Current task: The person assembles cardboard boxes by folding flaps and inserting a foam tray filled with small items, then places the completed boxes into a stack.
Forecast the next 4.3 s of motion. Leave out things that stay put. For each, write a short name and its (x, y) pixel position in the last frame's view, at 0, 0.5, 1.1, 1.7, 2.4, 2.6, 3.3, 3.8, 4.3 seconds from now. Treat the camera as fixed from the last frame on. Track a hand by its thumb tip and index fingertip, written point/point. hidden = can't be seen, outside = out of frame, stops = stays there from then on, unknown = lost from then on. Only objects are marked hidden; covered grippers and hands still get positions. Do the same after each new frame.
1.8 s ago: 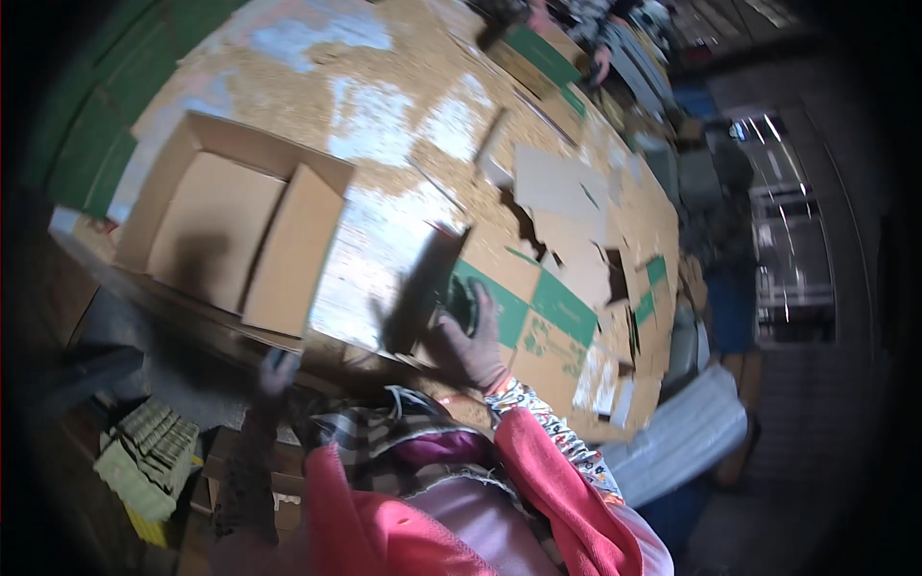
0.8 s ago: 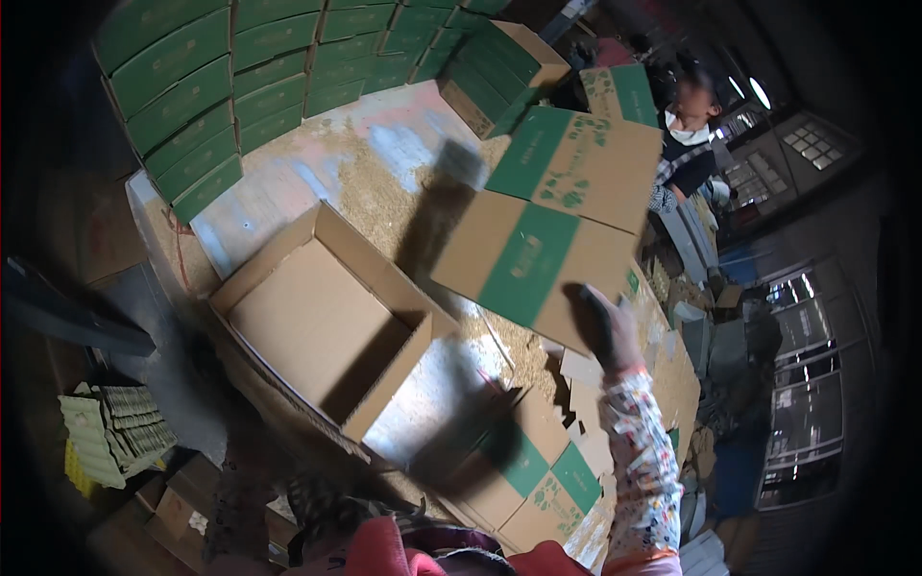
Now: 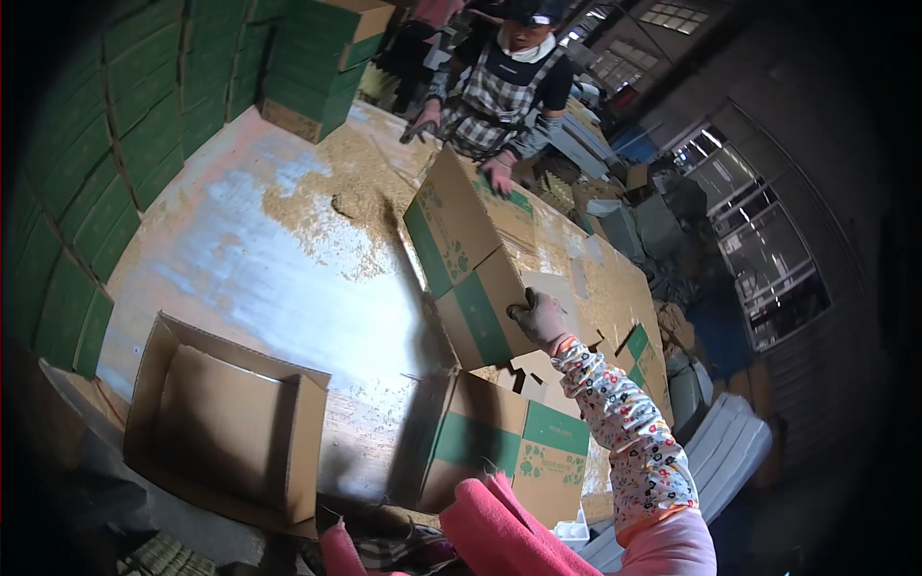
green and brown cardboard box: (468, 266) (603, 410) (627, 441) (583, 451) (553, 466) (602, 439) (501, 442) (490, 440) (551, 446)
white foam tray of husks: hidden hidden hidden hidden hidden hidden (646, 478) (640, 477) (642, 431)
left hand: (335, 532)/(327, 520) (579, 390)/(550, 349) (580, 393)/(565, 395) (608, 541)/(591, 496) (533, 451)/(500, 427) (536, 499)/(537, 458) (489, 409)/(507, 361) (472, 397)/(477, 351) (535, 370)/(538, 366)
right hand: (515, 307)/(523, 302) (674, 420)/(681, 406) (668, 422)/(667, 409) (612, 389)/(628, 365) (592, 479)/(606, 452) (668, 431)/(629, 425) (636, 498)/(626, 503) (623, 498)/(618, 491) (661, 469)/(644, 459)

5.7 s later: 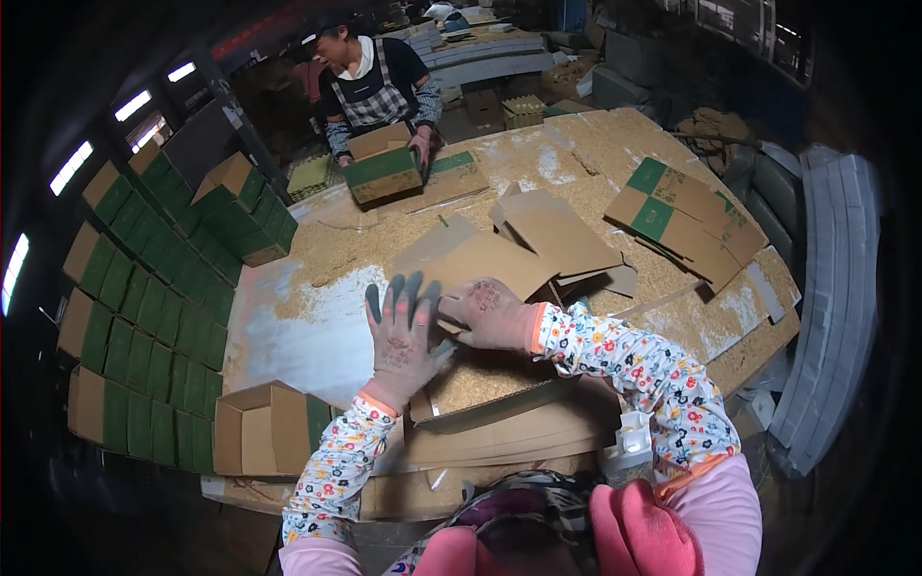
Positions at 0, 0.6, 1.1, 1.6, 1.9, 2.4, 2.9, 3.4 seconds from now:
green and brown cardboard box: (487, 389) (487, 389) (487, 389) (487, 389) (487, 389) (482, 358) (292, 408) (235, 432)
brown cardboard insert sheet: (483, 266) (452, 257) (448, 347) (460, 360) (462, 351) (472, 366) (274, 435) (211, 441)
left hand: (445, 334)/(417, 283) (356, 298)/(350, 276) (450, 384)/(469, 370) (465, 387)/(479, 377) (458, 400)/(469, 377) (439, 389)/(427, 378) (221, 504)/(221, 492) (375, 510)/(370, 502)
right hand: (465, 334)/(458, 313) (508, 254)/(503, 235) (507, 317)/(488, 289) (455, 370)/(459, 338) (501, 383)/(508, 357) (534, 352)/(538, 331) (386, 392)/(384, 391) (393, 426)/(406, 386)

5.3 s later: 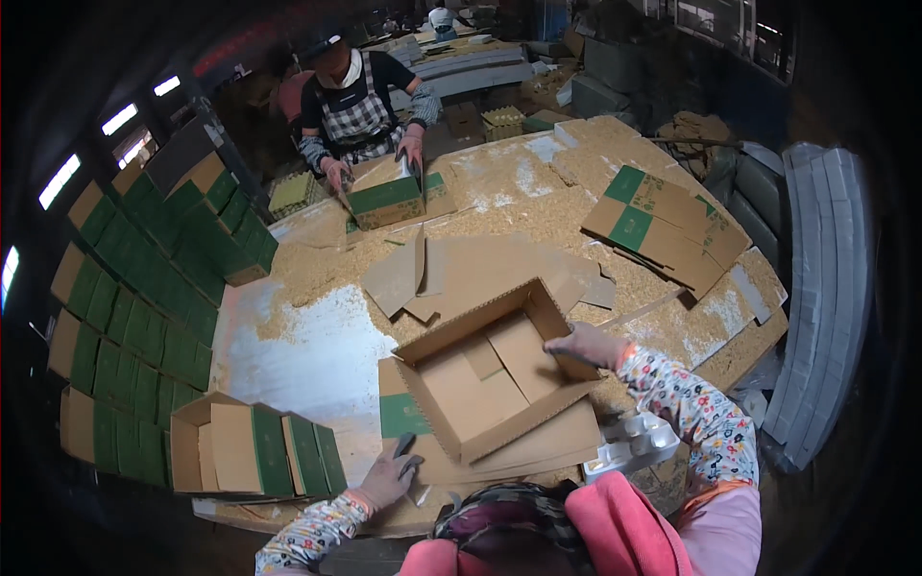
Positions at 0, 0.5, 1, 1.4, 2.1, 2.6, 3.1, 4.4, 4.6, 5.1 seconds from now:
green and brown cardboard box: (493, 370) (416, 406) (427, 404) (448, 360) (475, 361) (462, 384) (467, 365) (237, 411) (194, 448) (192, 440)
white foam tray of husks: hidden (625, 298) (629, 292) (626, 293) (465, 363) (472, 403) (472, 403) hidden hidden hidden
brown cardboard insert sheet: hidden hidden hidden hidden (497, 260) (533, 289) (474, 362) (270, 408) (224, 445) (209, 439)
left hand: (414, 464)/(404, 433) (352, 372)/(345, 335) (365, 379)/(347, 341) (373, 330)/(380, 321) (397, 339)/(392, 323) (392, 362)/(379, 348) (460, 385)/(444, 334) (205, 502)/(195, 496) (225, 502)/(226, 487) (339, 504)/(334, 499)
right hand: (543, 337)/(549, 308) (623, 317)/(642, 314) (642, 304)/(660, 308) (684, 328)/(670, 319) (513, 347)/(519, 329) (526, 293)/(541, 269) (504, 409)/(493, 401) (320, 393)/(321, 391) (240, 427)/(268, 396) (469, 416)/(495, 378)

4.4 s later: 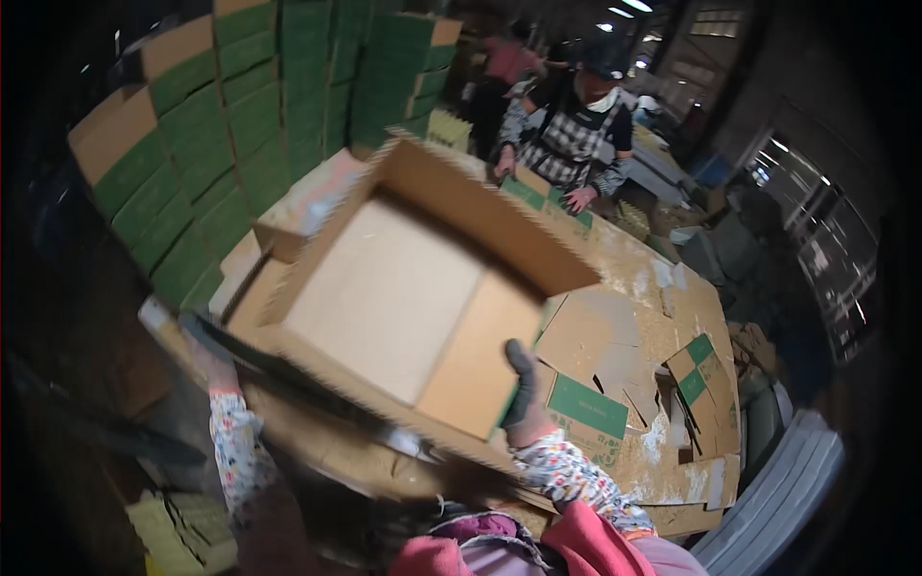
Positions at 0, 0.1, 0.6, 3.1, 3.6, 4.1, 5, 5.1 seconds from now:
green and brown cardboard box: (425, 295) (293, 276) (291, 259) stops
green and brown cardboard box: (576, 425) (576, 425) (576, 425) (582, 426) (582, 425) (589, 413) (662, 426) (662, 426)
white foam tray of husks: hidden hidden hidden (625, 410) (652, 412) (697, 391) (745, 427) (745, 427)
brown cardboard insert sheet: (403, 302) (289, 285) (262, 260) hidden hidden hidden hidden hidden
brown cardboard insert sheet: hidden hidden hidden (602, 340) (602, 340) (602, 340) (621, 356) (619, 373)
left hand: (206, 318)/(196, 301) (221, 332)/(232, 316) (348, 424)/(340, 413) (528, 365)/(532, 345) (526, 369)/(531, 351) (529, 347)/(527, 347) (631, 349)/(625, 335) (643, 361)/(644, 343)
right hand: (518, 346)/(500, 339) (383, 303)/(413, 291) (553, 438)/(590, 424) (608, 435)/(610, 433) (646, 424)/(647, 429) (676, 434)/(683, 418) (647, 398)/(676, 379) (646, 376)/(668, 362)

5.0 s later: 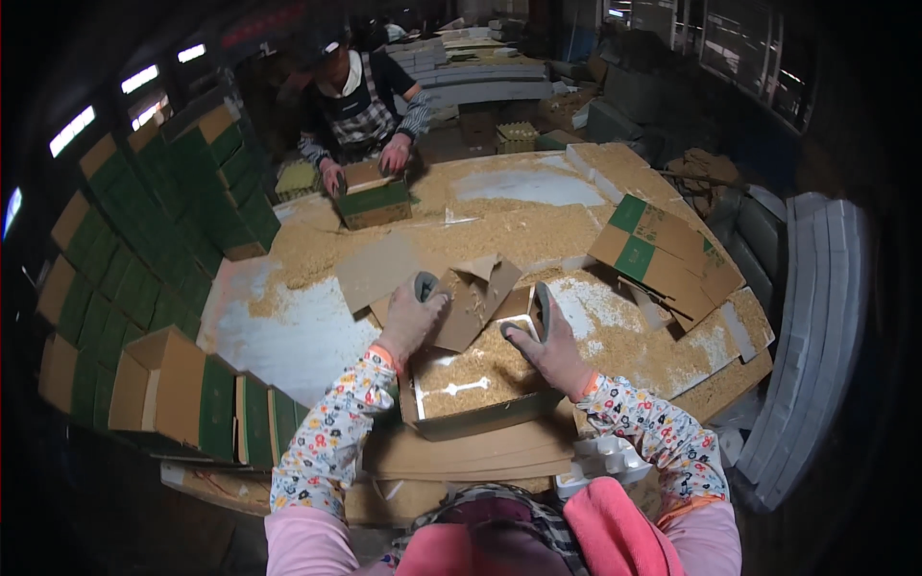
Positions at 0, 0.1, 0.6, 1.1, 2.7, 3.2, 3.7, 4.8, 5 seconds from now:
green and brown cardboard box: (468, 454) (468, 454) (468, 454) (468, 454) (468, 454) (475, 379) (489, 354) (460, 377) (429, 405)
brown cardboard insert sheet: (473, 302) (482, 320) (471, 389) (490, 353) hidden hidden hidden hidden hidden
left hand: (450, 299)/(442, 287) (467, 303)/(464, 283) (416, 386)/(423, 380) (457, 390)/(461, 358) (226, 488)/(225, 477) (355, 409)/(349, 382) (493, 402)/(472, 387) (378, 359)/(363, 328) (347, 370)/(349, 337)
right hand: (504, 336)/(542, 289) (490, 313)/(528, 275) (526, 365)/(509, 364) (493, 397)/(482, 369) (315, 448)/(321, 399) (621, 352)/(621, 340) (511, 301)/(537, 263) (518, 365)/(517, 335) (621, 333)/(628, 340)

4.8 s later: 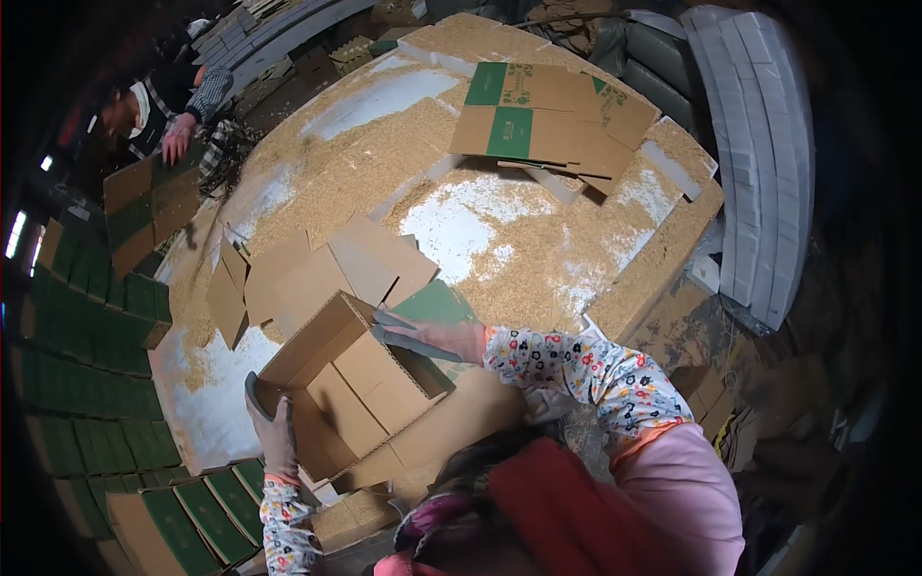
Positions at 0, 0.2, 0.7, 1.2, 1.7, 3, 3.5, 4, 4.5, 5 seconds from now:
green and brown cardboard box: (350, 386) (355, 406) (356, 425) (352, 367) (360, 365) (342, 386) (304, 411) (126, 560) (125, 543) (130, 534)
white foam tray of husks: (555, 180) (555, 180) (545, 183) (406, 251) (317, 390) hidden hidden hidden hidden hidden
brown cardboard insert sheet: (377, 262) (377, 262) (377, 262) (377, 262) (377, 262) (367, 378) (323, 382) (116, 550) (113, 532) hidden
left hand: (274, 405)/(247, 381) (265, 421)/(247, 390) (269, 422)/(252, 392) (261, 359)/(267, 350) (281, 372)/(278, 356) (291, 393)/(280, 377) (263, 457)/(266, 435) outside outside (326, 491)/(280, 485)
right hand: (408, 335)/(392, 300) (525, 225)/(538, 225) (570, 186)/(564, 181) (510, 238)/(495, 253) (396, 370)/(392, 345) (386, 298)/(374, 279) (382, 354)/(375, 340) (112, 524)/(115, 464) (126, 518)/(147, 512) (417, 396)/(435, 344)

